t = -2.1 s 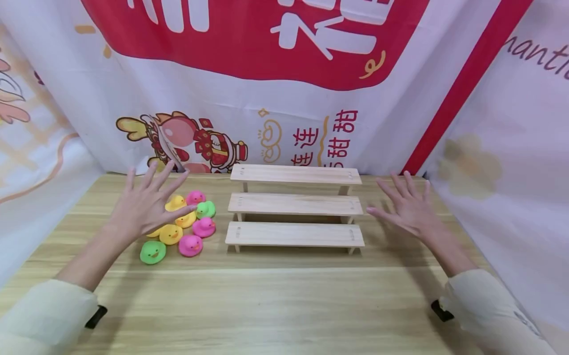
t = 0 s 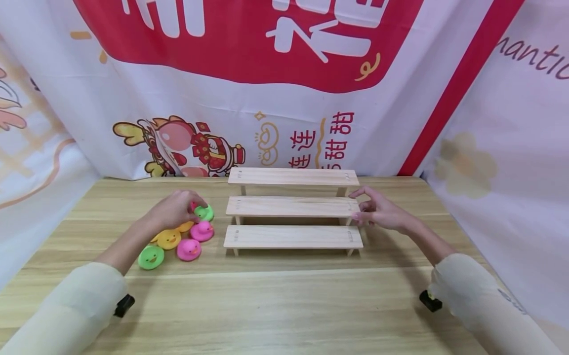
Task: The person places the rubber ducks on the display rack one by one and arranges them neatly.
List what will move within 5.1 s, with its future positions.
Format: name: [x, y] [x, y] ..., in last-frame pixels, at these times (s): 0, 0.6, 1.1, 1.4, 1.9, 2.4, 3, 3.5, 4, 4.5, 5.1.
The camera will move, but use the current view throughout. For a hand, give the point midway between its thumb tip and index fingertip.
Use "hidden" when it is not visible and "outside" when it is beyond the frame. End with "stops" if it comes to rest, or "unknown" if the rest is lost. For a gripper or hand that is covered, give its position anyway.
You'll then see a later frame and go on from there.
green rubber duck: [204, 213] [205, 207] [206, 200] [205, 200] [206, 191] [213, 179] [232, 175] [253, 171] [274, 173] [285, 173] [301, 174]
left hand: [201, 213] [200, 206] [203, 199] [203, 197] [204, 188] [211, 175] [229, 169] [250, 167] [272, 168] [283, 169] [300, 171]

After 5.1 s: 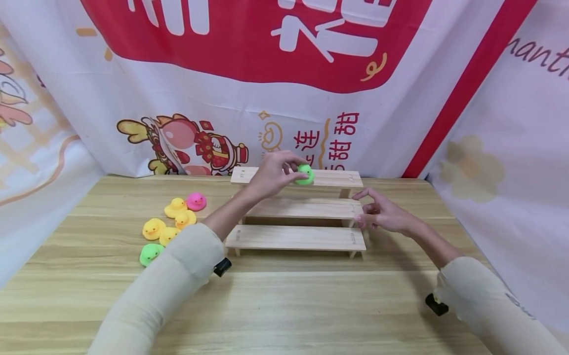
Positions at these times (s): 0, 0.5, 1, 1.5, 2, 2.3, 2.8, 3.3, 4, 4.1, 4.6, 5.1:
green rubber duck: [304, 175] [313, 174] [323, 173] [337, 174] stops
left hand: [304, 171] [313, 169] [323, 169] [338, 169] [341, 169] [341, 170] [341, 170] [340, 170] [339, 168] [336, 168] [309, 170] [277, 177]

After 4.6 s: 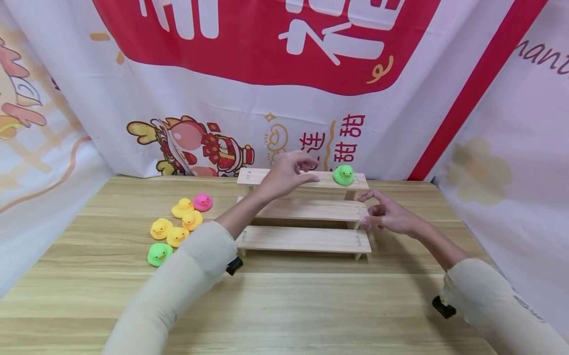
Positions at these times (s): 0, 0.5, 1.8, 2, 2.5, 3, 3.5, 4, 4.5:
left hand: [315, 172] [283, 179] [211, 178] [207, 182] [201, 199] stops

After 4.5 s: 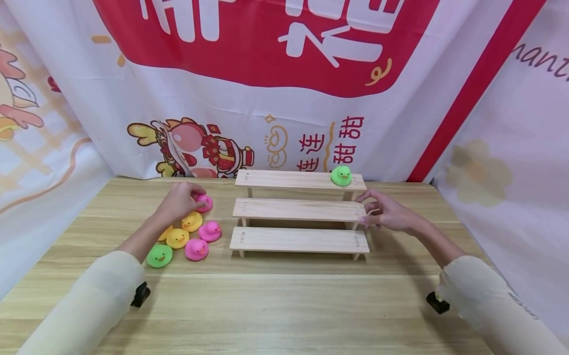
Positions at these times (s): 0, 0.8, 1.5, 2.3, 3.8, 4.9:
pink rubber duck: [204, 204] [204, 194] [211, 184] [219, 172] [251, 168] [274, 172]
left hand: [202, 198] [202, 192] [210, 180] [216, 168] [248, 164] [270, 168]

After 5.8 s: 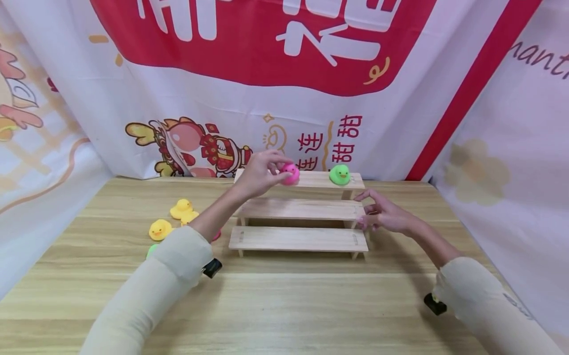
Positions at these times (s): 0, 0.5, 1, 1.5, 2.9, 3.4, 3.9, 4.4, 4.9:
pink rubber duck: [290, 175] [300, 175] stops
left hand: [287, 170] [298, 170] [303, 171] [303, 170] [304, 168] [277, 169] [240, 178] [209, 190] [181, 200]

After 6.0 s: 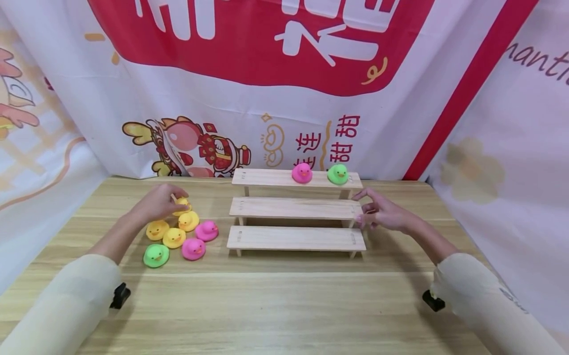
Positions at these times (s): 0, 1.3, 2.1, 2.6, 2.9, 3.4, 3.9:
yellow rubber duck: [180, 206] [187, 194] [198, 183] [205, 177] [212, 173] [226, 173] [240, 173]
left hand: [185, 203] [188, 195] [195, 183] [203, 176] [209, 172] [224, 169] [238, 170]

